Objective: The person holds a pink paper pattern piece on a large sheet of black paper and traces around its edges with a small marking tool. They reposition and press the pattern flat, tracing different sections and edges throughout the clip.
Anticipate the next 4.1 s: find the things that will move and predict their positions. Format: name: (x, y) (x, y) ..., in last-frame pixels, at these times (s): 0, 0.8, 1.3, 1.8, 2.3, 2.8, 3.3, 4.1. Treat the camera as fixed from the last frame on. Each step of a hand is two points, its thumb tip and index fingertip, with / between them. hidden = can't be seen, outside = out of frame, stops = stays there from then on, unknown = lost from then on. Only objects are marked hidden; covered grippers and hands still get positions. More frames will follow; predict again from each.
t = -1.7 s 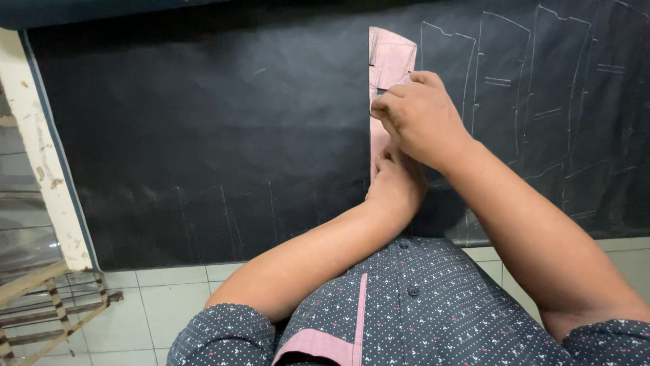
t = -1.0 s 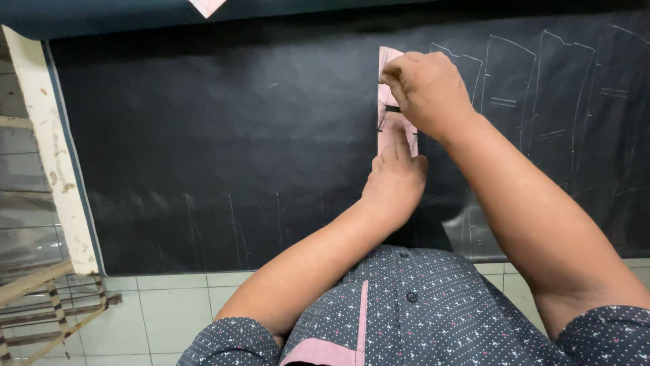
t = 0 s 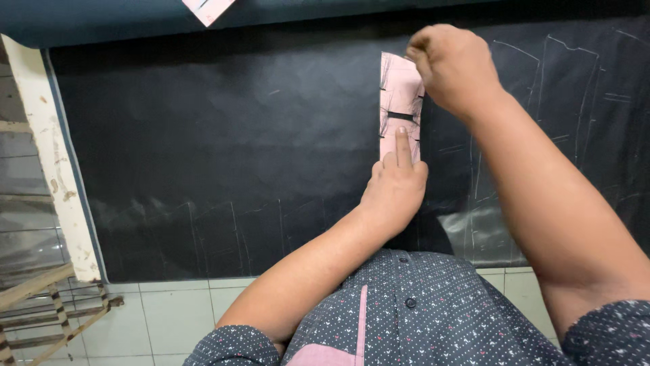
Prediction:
small yellow marking tool: (410, 57) (439, 95) (439, 150) (425, 187) (407, 200) (383, 213) (383, 178) (412, 120)
left hand: (415, 178)/(409, 175) (417, 180)/(411, 172) (397, 183)/(405, 150) (389, 189)/(394, 157) (387, 186)/(387, 163) (386, 174)/(387, 164) (379, 159)/(386, 160) (389, 173)/(392, 165)
right hand: (410, 51)/(416, 51) (432, 98)/(433, 93) (434, 151)/(434, 144) (430, 193)/(431, 186) (411, 208)/(411, 200) (389, 228)/(383, 215) (384, 181)/(383, 174) (409, 119)/(409, 116)

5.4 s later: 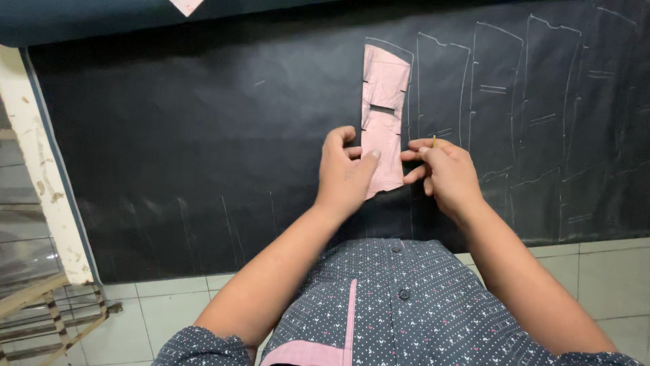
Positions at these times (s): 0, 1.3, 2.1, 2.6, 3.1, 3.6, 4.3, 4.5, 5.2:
pink paper pattern piece: (384, 121) (341, 112) (339, 111) (341, 112) (342, 112) (342, 112) (342, 107) stops
small yellow marking tool: (434, 142) (375, 141) hidden hidden (376, 155) (370, 154) hidden hidden (322, 154)
left hand: (374, 152)/(352, 127) (323, 170)/(317, 126) (322, 169)/(317, 124) (323, 167)/(320, 124) (322, 167)/(319, 124) (323, 168)/(319, 124) (380, 187)/(382, 165) (387, 189)/(391, 162) (370, 187)/(379, 171)
right hand: (425, 148)/(411, 144) (358, 148)/(364, 143) (360, 154)/(359, 137) (362, 154)/(360, 136) (364, 157)/(360, 137) (363, 158)/(359, 138) (315, 176)/(319, 170) (315, 184)/(319, 180) (323, 159)/(322, 150)

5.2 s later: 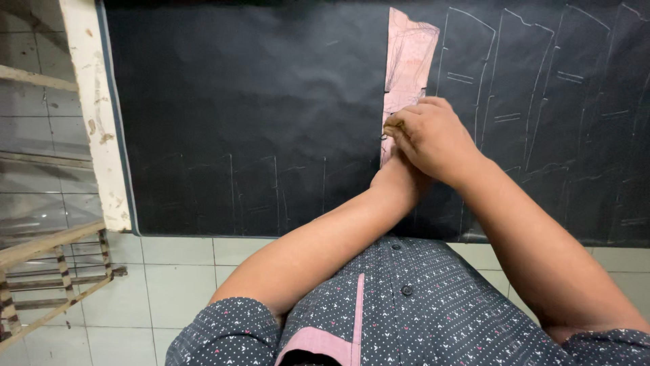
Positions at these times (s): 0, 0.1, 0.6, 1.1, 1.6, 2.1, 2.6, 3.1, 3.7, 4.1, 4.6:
small yellow marking tool: (390, 130) (390, 116) (388, 74) (416, 47) (443, 19) (441, 52) (437, 92) (438, 97) (431, 136) (436, 146) (404, 174)
left hand: (420, 174)/(430, 159) (415, 173)/(417, 157) (414, 142)/(414, 132) (404, 138)/(411, 130) (406, 139)/(408, 130) (405, 139)/(409, 131) (396, 135)/(403, 124) (395, 135)/(404, 117) (397, 136)/(411, 104) (400, 126)/(411, 101) (391, 149)/(404, 107)
right hand: (390, 135)/(390, 125) (391, 124)/(392, 116) (385, 73)/(390, 73) outside (448, 17)/(450, 18) (444, 55)/(449, 57) (440, 93)/(443, 87) (441, 101)/(444, 92) (433, 140)/(434, 135) (438, 151)/(439, 146) (407, 182)/(408, 173)

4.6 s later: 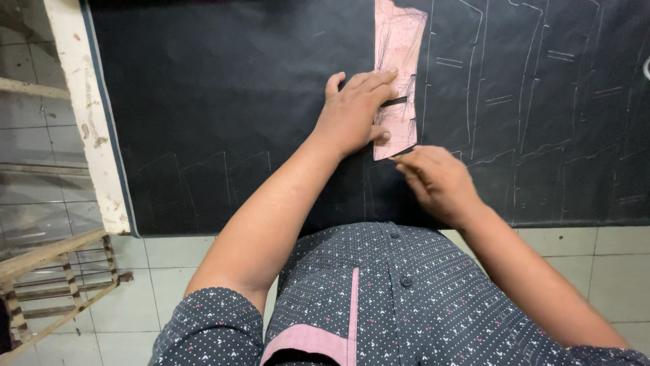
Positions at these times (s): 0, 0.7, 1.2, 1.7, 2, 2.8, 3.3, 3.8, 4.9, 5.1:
pink paper pattern piece: (397, 76) (397, 76) (397, 76) (397, 76) (397, 76) (389, 84) (374, 116) (346, 76) stops
small yellow marking tool: (398, 161) (391, 125) (403, 102) (403, 100) (405, 97) (438, 117) (421, 117) (384, 104) (382, 119) (384, 119)
left hand: (384, 137)/(395, 93) (373, 100)/(393, 93) (379, 126)/(394, 74) (378, 127)/(392, 62) (378, 126)/(393, 62) (378, 125)/(353, 93) (343, 104)/(355, 91) (323, 134)/(323, 87) stops
right hand: (401, 169)/(402, 160) (392, 129)/(392, 122) (400, 104)/(401, 102) (401, 102)/(403, 97) (407, 98)/(412, 93) (429, 122)/(417, 117) (406, 130)/(400, 133) (368, 106)/(365, 98) (373, 121)/(363, 99) (373, 122)/(363, 99)

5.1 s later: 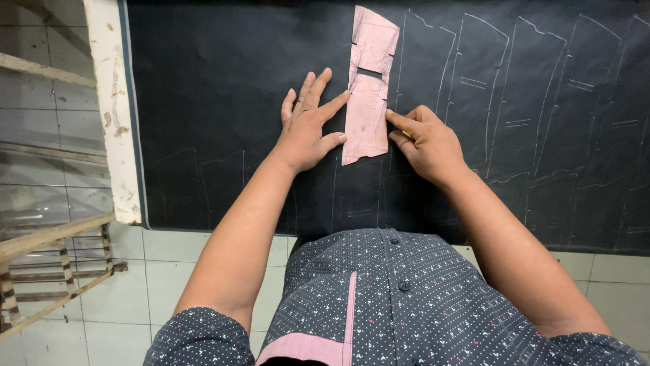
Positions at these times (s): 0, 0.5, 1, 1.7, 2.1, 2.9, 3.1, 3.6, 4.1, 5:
small yellow marking tool: (405, 133) (407, 136) (406, 137) (402, 137) (401, 124) (399, 97) (399, 90) (399, 89) (398, 87) hidden
left hand: (344, 142)/(349, 96) (346, 144)/(352, 98) (345, 143)/(350, 97) (343, 144)/(359, 124) (392, 167)/(384, 142) (358, 150)/(372, 128) (350, 159)/(344, 122) (344, 166)/(346, 128) (379, 156)/(372, 131) (385, 164)/(379, 142)
right hand: (394, 135)/(387, 113) (391, 140)/(387, 115) (391, 139)/(387, 114) (390, 140)/(385, 117) (368, 108)/(364, 103) (388, 113)/(387, 81) (386, 115)/(389, 74) (387, 116)/(388, 73) (388, 110)/(390, 76) (348, 113)/(343, 113)

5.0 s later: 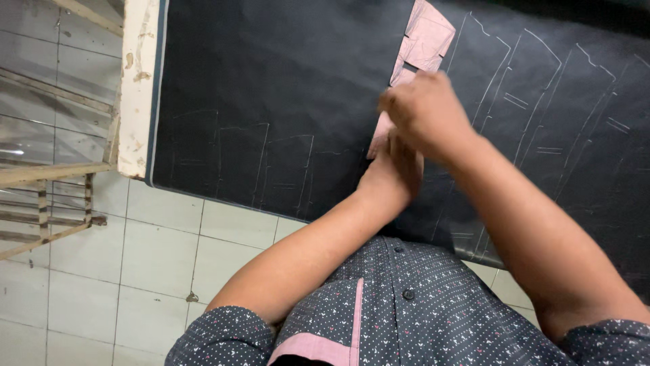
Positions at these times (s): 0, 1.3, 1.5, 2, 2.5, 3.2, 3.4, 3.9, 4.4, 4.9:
small yellow marking tool: hidden hidden hidden (461, 7) (461, 52) (449, 99) (450, 98) (431, 153) (403, 153) (390, 161)
left hand: (409, 169)/(408, 146) (403, 129)/(416, 102) (403, 129)/(416, 100) (404, 131)/(420, 98) (405, 130)/(422, 99) (401, 133)/(424, 95) (400, 128)/(423, 96) (395, 125)/(413, 103) (398, 127)/(416, 98) (399, 127)/(420, 97)
right hand: (389, 110)/(383, 108) outside outside (475, 3)/(475, 2) (470, 45)/(474, 49) (445, 103)/(448, 98) (450, 99)/(452, 93) (435, 159)/(439, 153) (406, 163)/(407, 153) (390, 169)/(389, 156)

